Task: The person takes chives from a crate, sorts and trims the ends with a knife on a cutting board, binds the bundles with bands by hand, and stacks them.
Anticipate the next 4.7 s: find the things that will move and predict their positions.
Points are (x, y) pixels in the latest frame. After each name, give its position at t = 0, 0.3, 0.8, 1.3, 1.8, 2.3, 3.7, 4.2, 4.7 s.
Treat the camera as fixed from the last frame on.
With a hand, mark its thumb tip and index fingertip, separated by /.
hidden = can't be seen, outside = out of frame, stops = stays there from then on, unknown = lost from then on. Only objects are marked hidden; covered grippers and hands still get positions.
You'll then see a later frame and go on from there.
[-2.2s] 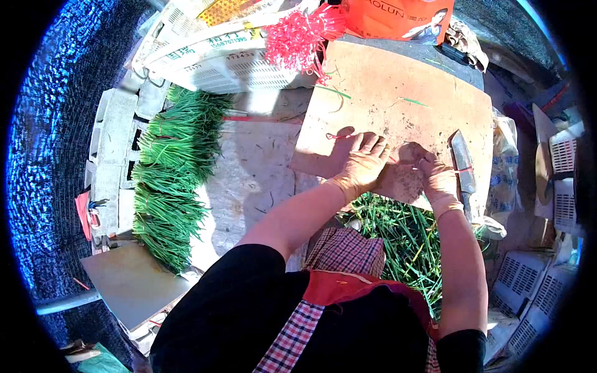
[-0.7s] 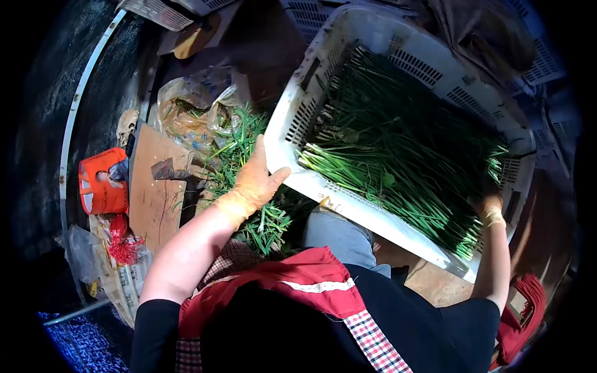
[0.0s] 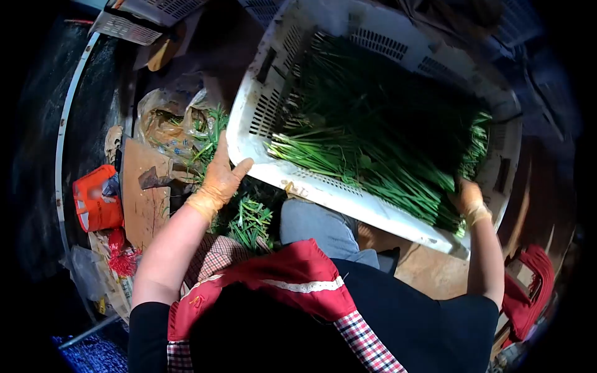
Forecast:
white plastic crate of chives: (378, 121) (376, 122) (378, 120) (376, 119) (404, 88) stops
bunch of green chives: hidden (423, 186) (420, 184) (419, 186) (424, 194) (424, 189) (372, 176) (182, 122) (82, 195)
left hand: (251, 162)/(226, 130) (253, 161)/(230, 131) (251, 161)/(230, 133) (252, 139)/(217, 106) (398, 224)/(384, 199) (419, 172)/(425, 198) (383, 230)/(390, 178) (217, 243)/(230, 183) (114, 229)/(96, 197)
right hand: (450, 197)/(455, 180) (449, 219)/(452, 173) (445, 232)/(451, 184) (443, 232)/(449, 189) (449, 224)/(450, 205) (433, 217)/(429, 204) (362, 183)/(368, 162) (233, 227)/(231, 177) (105, 222)/(104, 192)

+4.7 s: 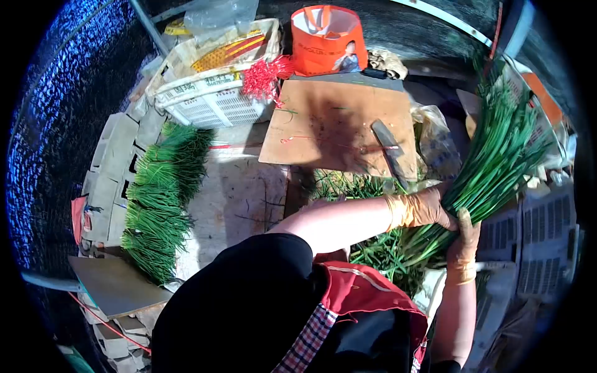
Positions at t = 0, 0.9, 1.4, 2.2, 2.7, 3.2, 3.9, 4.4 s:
bunch of green chives: (480, 168) (435, 78) (475, 111) (437, 197) (405, 147) (396, 150) (399, 150) (409, 164)
left hand: (456, 224)/(470, 181) (432, 110)/(441, 81) (491, 107)/(489, 107) (458, 122)/(466, 114) (398, 57)/(402, 56) (359, 40)/(371, 44) (386, 53)/(393, 52) (412, 73)/(424, 72)
right hand: (459, 206)/(467, 187) (418, 86)/(422, 79) (450, 159)/(481, 138) (431, 265)/(423, 256) (444, 277)/(439, 277) (432, 252)/(427, 238) (415, 269)/(404, 273) (407, 262)/(407, 265)

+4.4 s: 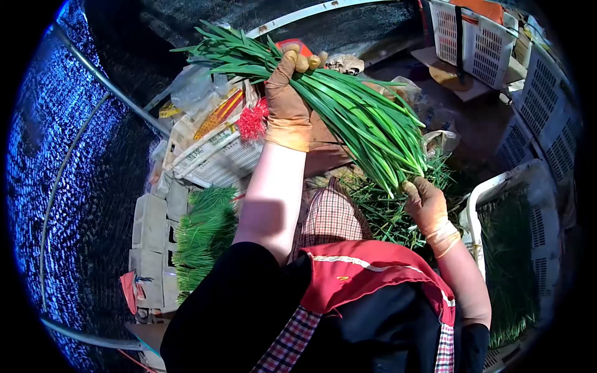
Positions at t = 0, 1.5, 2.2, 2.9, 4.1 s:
bunch of green chives: (322, 98) (316, 123) (303, 134) (308, 139) (417, 109)
left hand: (287, 55)/(293, 51) (254, 93)/(255, 88) (250, 98)/(248, 106) (237, 127)/(242, 124) (431, 90)/(431, 91)
right hand: (405, 186)/(410, 192) (438, 186)/(438, 189) (443, 168)/(436, 168) (425, 179)/(427, 159) (407, 133)/(413, 107)

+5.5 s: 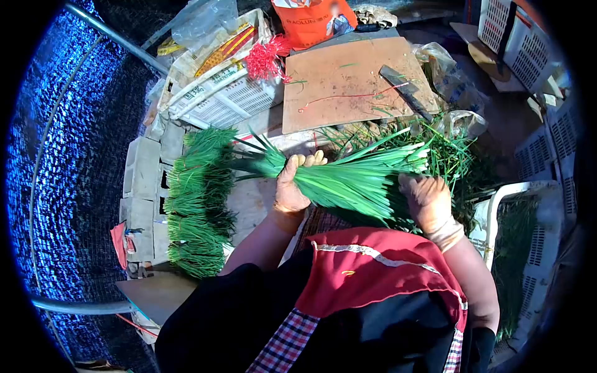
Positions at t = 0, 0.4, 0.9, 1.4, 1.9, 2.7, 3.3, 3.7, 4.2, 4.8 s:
bunch of green chives: (336, 179) (329, 180) (319, 184) (312, 184) (318, 188) (331, 187) (336, 186) stops
left hand: (291, 160)/(300, 160) (281, 163)/(291, 166) (276, 164)/(285, 165) (280, 164)/(292, 165) (275, 164)/(283, 165) (275, 164)/(281, 166) (282, 165)/(280, 169) (279, 165)/(284, 172) stops
right hand: (407, 190)/(409, 182) (474, 196)/(479, 183) (450, 151)/(446, 141) (398, 197)/(398, 188) (449, 211)/(450, 203) (440, 192)/(435, 191) (449, 185)/(448, 178) (420, 190)/(418, 190) (410, 190)/(414, 174) (438, 215)/(435, 205)

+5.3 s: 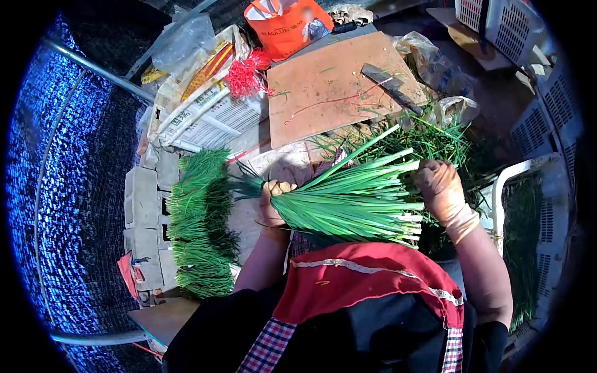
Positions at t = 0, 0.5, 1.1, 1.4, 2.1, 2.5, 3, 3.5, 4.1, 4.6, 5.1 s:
bunch of green chives: (331, 200) (333, 202) (333, 202) (334, 203) (338, 202) (339, 202) (334, 199) (332, 200) (330, 200) (307, 206) hidden
left hand: (270, 185)/(277, 192) (266, 182)/(273, 193) (269, 181)/(276, 191) (266, 182)/(272, 192) (266, 183)/(275, 191) (269, 184)/(276, 194) (267, 185)/(276, 195) (283, 186)/(284, 194) (268, 178)/(275, 190) (264, 183)/(274, 190) (431, 139)/(425, 102)
right hand: (425, 182)/(422, 177) (416, 185)/(421, 179) (415, 187)/(416, 185) (495, 174)/(500, 170) (475, 181)/(479, 171) (431, 172)/(431, 173) (410, 202)/(404, 199) (454, 186)/(466, 162) (408, 184)/(404, 183) (408, 180)/(402, 176) (455, 140)/(454, 128)

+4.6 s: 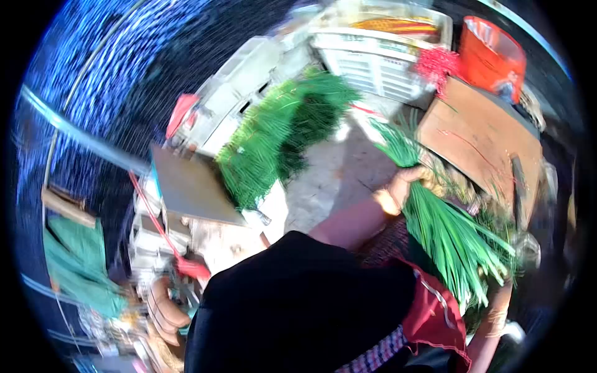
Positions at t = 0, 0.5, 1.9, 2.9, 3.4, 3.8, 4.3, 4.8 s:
bunch of green chives: (434, 219) hidden (440, 209) (437, 210) (445, 211) (440, 192) (441, 201) (442, 205)
single chive stalk: hidden hidden hidden hidden (560, 273) (534, 237) (475, 186) (494, 218)
left hand: (423, 170)/(422, 181) (544, 268)/(559, 250) (418, 158)/(434, 163) (416, 158)/(429, 162) (423, 155)/(434, 160) (432, 161)/(451, 153) (427, 155)/(431, 161) (429, 155)/(432, 160)
right hand: (491, 268)/(489, 261) (519, 273)/(524, 264) (497, 278)/(493, 277) (494, 310)/(492, 310) (534, 308)/(535, 299) (495, 253)/(495, 241) (512, 262)/(523, 246) (528, 245)/(527, 238)

